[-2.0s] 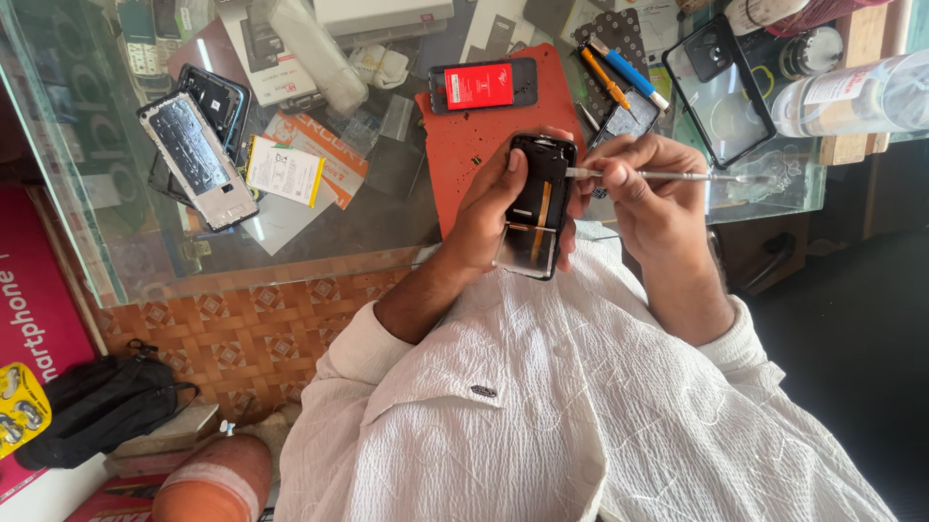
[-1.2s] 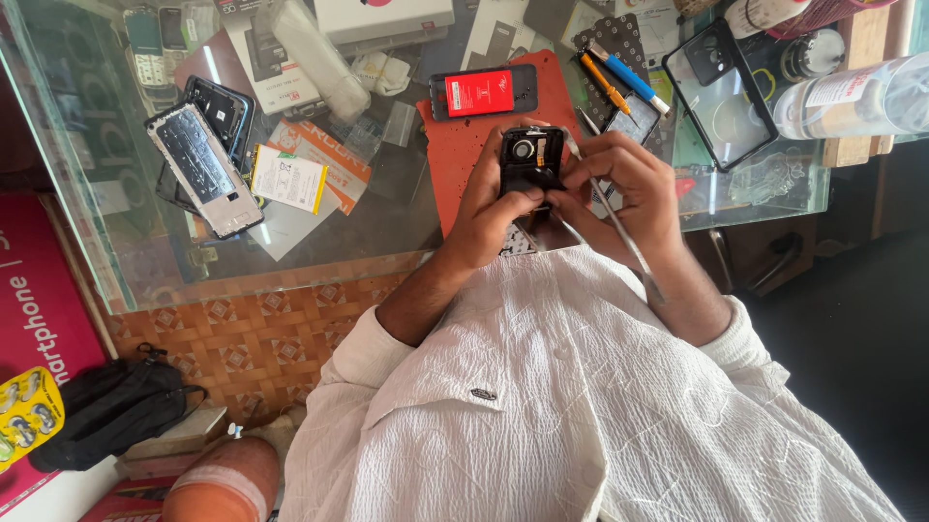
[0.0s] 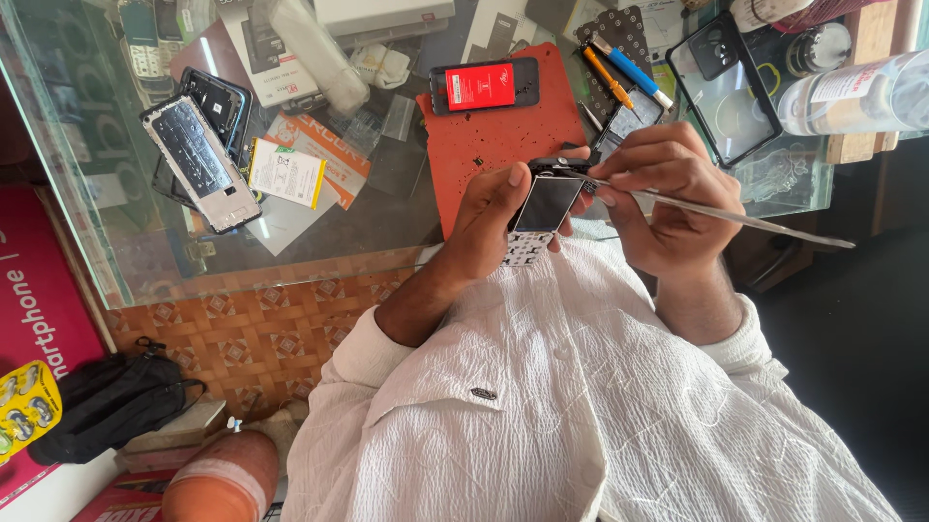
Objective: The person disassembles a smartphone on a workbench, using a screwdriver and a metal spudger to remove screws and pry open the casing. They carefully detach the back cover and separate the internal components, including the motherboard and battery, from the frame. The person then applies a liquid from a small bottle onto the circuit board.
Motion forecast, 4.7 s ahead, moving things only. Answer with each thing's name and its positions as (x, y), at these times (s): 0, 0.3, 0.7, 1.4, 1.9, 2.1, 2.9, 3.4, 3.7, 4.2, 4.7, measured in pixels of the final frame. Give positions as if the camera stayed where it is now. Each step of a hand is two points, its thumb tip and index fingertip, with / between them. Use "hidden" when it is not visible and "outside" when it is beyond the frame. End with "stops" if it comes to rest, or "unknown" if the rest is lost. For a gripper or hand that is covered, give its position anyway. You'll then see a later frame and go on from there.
metal spudger: (723, 215) (717, 220) (662, 237) (716, 226) (734, 207) (691, 223) (626, 195) (750, 163) (787, 174) (749, 209) (742, 203)
black phone back frame: (546, 188) (548, 187) (539, 175) (546, 215) (545, 264) (550, 264) (560, 264) (550, 239) stops
green circuit board with attached screen: (540, 220) (541, 222) (536, 213) (526, 281) (519, 307) (523, 305) (525, 306) (539, 278) (558, 269) (547, 271) (544, 269)
white keypad membrane: (527, 249) (526, 251) (517, 263) (502, 284) (494, 311) (500, 309) (501, 309) (509, 291) hidden hidden hidden
left hand: (515, 166)/(576, 155) (514, 164)/(579, 158) (514, 160)/(565, 139) (534, 251)/(579, 166) (543, 284)/(572, 245) (550, 283)/(572, 252) (556, 286)/(571, 274) (570, 251)/(599, 230) (564, 257)/(599, 235) (537, 235)/(594, 234) (538, 232)/(587, 235)
right hand: (593, 182)/(620, 181) (587, 182)/(617, 184) (577, 202)/(610, 190) (618, 193)/(623, 177) (604, 225)/(623, 210) (597, 221)/(604, 221) (606, 217)/(605, 214) (691, 200)/(670, 198) (735, 201)/(703, 188) (771, 219)/(749, 199) (735, 215)/(723, 191)

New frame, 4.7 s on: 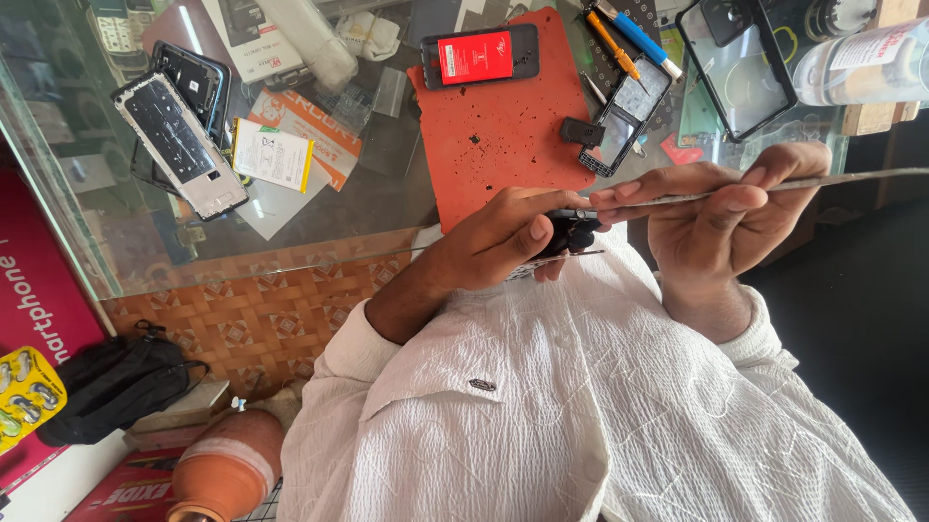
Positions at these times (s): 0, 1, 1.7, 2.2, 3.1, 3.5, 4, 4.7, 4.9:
metal spudger: (766, 188) (639, 197) (545, 189) (683, 111) (683, 139) (529, 181) (377, 222) (581, 138) (653, 85)
black phone back frame: (560, 229) (553, 188) (535, 204) (526, 175) (560, 190) (499, 187) (341, 247) (547, 171) (576, 143)
green circuit board with attached screen: (549, 261) (541, 227) (538, 230) (531, 212) (549, 223) (503, 226) (383, 258) (564, 197) (605, 174)
white keypad membrane: hidden (521, 249) (516, 256) (509, 244) (517, 243) (486, 255) (404, 295) (560, 220) (593, 203)
left hand: (542, 224)/(595, 223) (536, 176)/(585, 165) (539, 165)/(573, 170) (512, 166)/(570, 141) (543, 190)/(579, 164) (477, 174)/(526, 178) (314, 244)/(350, 203) (530, 111)/(572, 102) (557, 106)/(614, 129)
right hand: (757, 202)/(745, 175) (641, 163)/(635, 168) (561, 181)/(574, 154) (660, 134)/(666, 124) (680, 132)/(686, 118) (624, 127)/(606, 117) (388, 285)/(396, 211) (556, 174)/(577, 137) (613, 141)/(629, 114)

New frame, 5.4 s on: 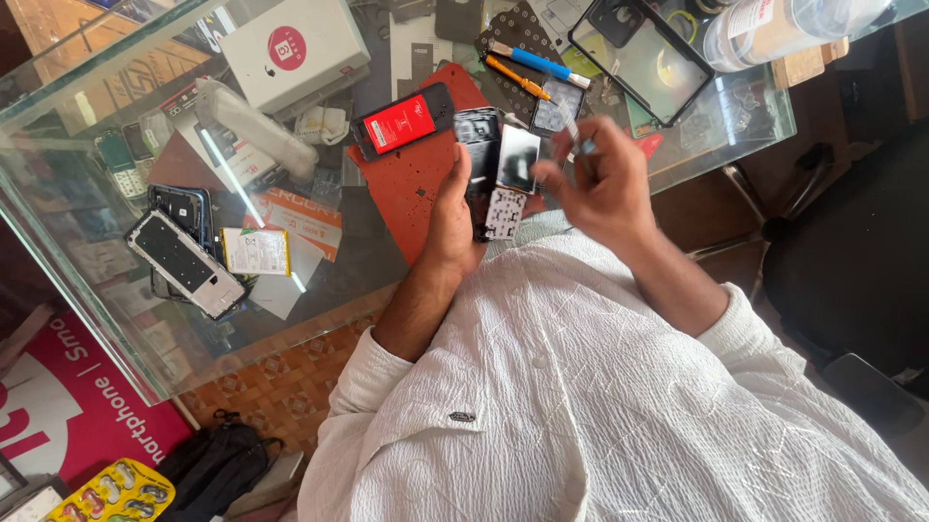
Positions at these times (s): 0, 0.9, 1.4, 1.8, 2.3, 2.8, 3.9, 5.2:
metal spudger: (572, 133) (536, 145) (514, 204) (511, 208) (505, 215) (575, 168) (736, 106) (610, 120)
black phone back frame: (476, 167) (494, 167) (489, 156) (495, 160) (493, 161) (435, 148) (410, 139) (410, 139)
green circuit board with attached screen: (512, 181) (527, 170) (531, 181) (535, 181) (532, 177) (545, 178) (650, 136) (547, 209)
left hand: (455, 145)/(515, 146) (504, 161)/(500, 130) (502, 151)/(494, 123) (508, 148)/(500, 119) (505, 142)/(508, 120) (417, 129)/(455, 126) (534, 194)/(517, 153) (544, 252)/(529, 181)
right hand: (533, 172)/(560, 146) (522, 185)/(535, 158) (513, 240)/(519, 207) (523, 241)/(538, 217) (528, 234)/(537, 216) (569, 177)/(575, 176) (691, 136)/(712, 143) (592, 169)/(587, 170)

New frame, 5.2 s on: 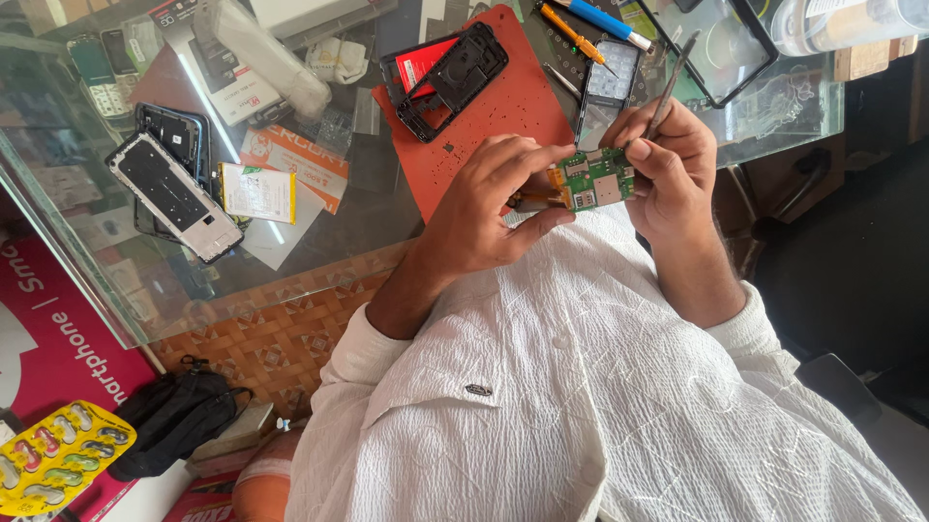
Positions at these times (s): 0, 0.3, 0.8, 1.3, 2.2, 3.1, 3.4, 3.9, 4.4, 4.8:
metal spudger: (668, 91) (671, 99) (687, 121) (664, 118) (689, 119) (688, 113) (652, 145) (639, 150) (583, 163) (525, 180)
green circuit board with attached screen: (584, 181) (581, 188) (576, 201) (567, 189) (566, 193) (577, 189) (534, 183) (549, 178) (558, 175) (542, 154)
white keypad membrane: hidden hidden hidden hidden hidden hidden (543, 153) (554, 169) (560, 176) (544, 166)
left hand: (575, 226)/(572, 147) (569, 231)/(568, 156) (560, 248)/(556, 173) (560, 234)/(553, 159) (539, 216)/(545, 172) (581, 243)/(567, 175) (516, 169)/(549, 156) (552, 189)/(566, 140) (557, 192)/(568, 163) (536, 163)/(550, 138)
right hand: (639, 143)/(632, 144) (637, 150)/(630, 143) (654, 179)/(632, 162) (612, 185)/(618, 148) (638, 183)/(628, 148) (622, 175)/(627, 159) (589, 176)/(605, 138) (583, 159)/(600, 148) (588, 156)/(607, 151) (556, 184)/(567, 167)

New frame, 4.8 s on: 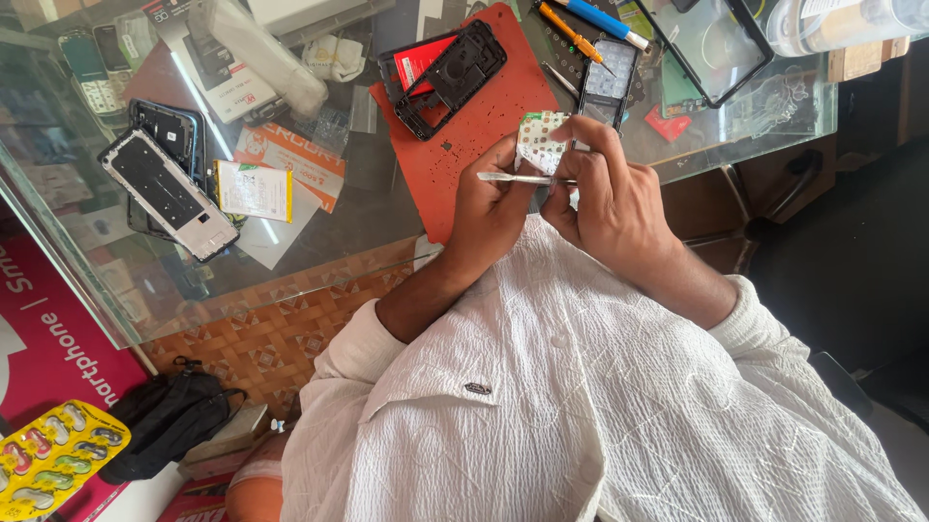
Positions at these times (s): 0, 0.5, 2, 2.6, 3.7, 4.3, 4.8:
metal spudger: (525, 178) (506, 201) (700, 96) (721, 98) hidden (668, 79) (668, 79)
green circuit board with attached screen: (541, 152) (517, 178) (499, 153) (495, 145) (474, 146) stops
white keypad membrane: (544, 164) (507, 173) (662, 127) (654, 130) stops
left hand: (536, 162)/(549, 136) (501, 137)/(529, 143) (490, 164)/(502, 127) (501, 170)/(486, 136) (475, 169)/(447, 127) stops
right hand: (556, 182)/(567, 165) (541, 185)/(556, 179) (642, 129)/(730, 105) (661, 142)/(738, 111) unknown

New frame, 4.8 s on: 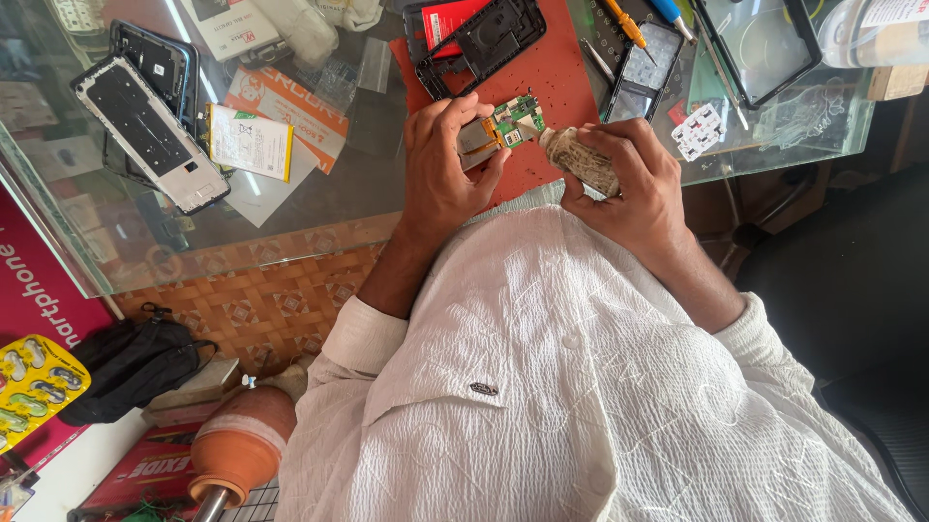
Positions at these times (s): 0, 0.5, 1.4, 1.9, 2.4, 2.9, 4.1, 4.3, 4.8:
small stained nozzle bottle: (584, 161) (590, 154) (600, 157) (607, 165) (610, 173) (594, 178) (600, 167) (633, 144) hidden
left hand: (504, 149)/(474, 96) (506, 150)/(480, 102) (507, 150)/(482, 104) (507, 149)/(480, 99) (508, 148)/(480, 97) (509, 148)/(483, 98) (507, 149)/(496, 124) (507, 148)/(493, 116) (506, 149)/(494, 114)
right hand: (570, 175)/(584, 134) (575, 169)/(591, 128) (585, 170)/(608, 131) (595, 176)/(615, 139) (598, 185)/(619, 147) (582, 190)/(601, 151) (589, 178)/(612, 141) (617, 154)/(654, 126) unknown

